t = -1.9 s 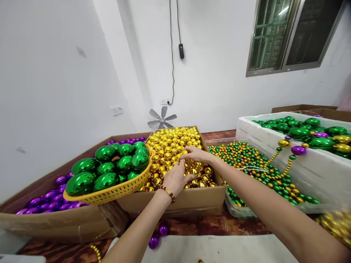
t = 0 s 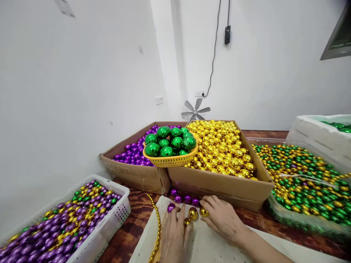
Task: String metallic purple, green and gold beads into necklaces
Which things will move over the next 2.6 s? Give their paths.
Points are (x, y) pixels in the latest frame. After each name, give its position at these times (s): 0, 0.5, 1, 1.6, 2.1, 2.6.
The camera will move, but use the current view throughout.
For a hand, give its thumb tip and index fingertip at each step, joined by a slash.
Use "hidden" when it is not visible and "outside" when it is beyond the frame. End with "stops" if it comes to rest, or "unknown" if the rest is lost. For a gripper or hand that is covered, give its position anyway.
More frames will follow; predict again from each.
large green oval bead: hidden (149, 151) (151, 149) (168, 206) (163, 227) (163, 227)
large green oval bead: hidden (186, 143) (189, 138) (203, 228) (193, 229) (193, 229)
handful of round gold beads: (205, 212) (214, 213) stops
left hand: (186, 222)/(186, 204) (160, 204)/(160, 190) (158, 150)/(147, 144) (173, 208)/(166, 191) (160, 193)/(156, 180) (167, 135)/(160, 129)
right hand: (204, 215)/(199, 202) (195, 157)/(195, 147) (188, 145)/(192, 133) (209, 237)/(202, 218) (184, 152)/(183, 149) (171, 135)/(174, 129)

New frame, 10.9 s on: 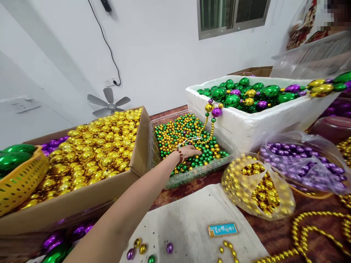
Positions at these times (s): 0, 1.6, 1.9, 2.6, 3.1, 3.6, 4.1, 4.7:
handful of small green and gold beads: hidden (174, 185) outside (156, 262) outside stops
left hand: (203, 153)/(197, 152) (180, 175)/(183, 175) outside/(160, 262) outside outside outside outside outside

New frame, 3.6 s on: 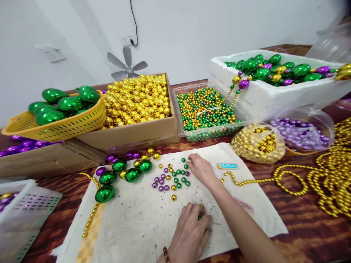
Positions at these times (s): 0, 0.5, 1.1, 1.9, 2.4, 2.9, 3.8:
long needle with thread: (217, 224) (217, 224) (217, 224) (206, 239) outside outside outside
left hand: (205, 228)/(212, 221) (199, 217)/(206, 216) (183, 211)/(188, 199) (156, 234)/(159, 234) (162, 238)/(166, 231) (187, 210)/(191, 208) (162, 222)/(165, 217)
right hand: (188, 162)/(187, 159) (183, 165)/(182, 164) (209, 197)/(207, 199) (234, 228)/(229, 231) outside outside outside

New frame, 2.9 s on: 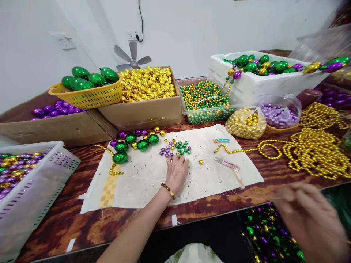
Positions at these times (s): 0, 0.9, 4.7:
long needle with thread: (269, 199) (187, 185) (184, 173)
small green bead: hidden (175, 162) (190, 187)
round purple bead: (114, 143) (114, 143) (157, 156)
left hand: (189, 166)/(192, 164) (173, 162)/(174, 159) (159, 155)/(158, 149)
right hand: (279, 190)/(278, 186) (200, 208)/(196, 207) (194, 192)/(190, 196)

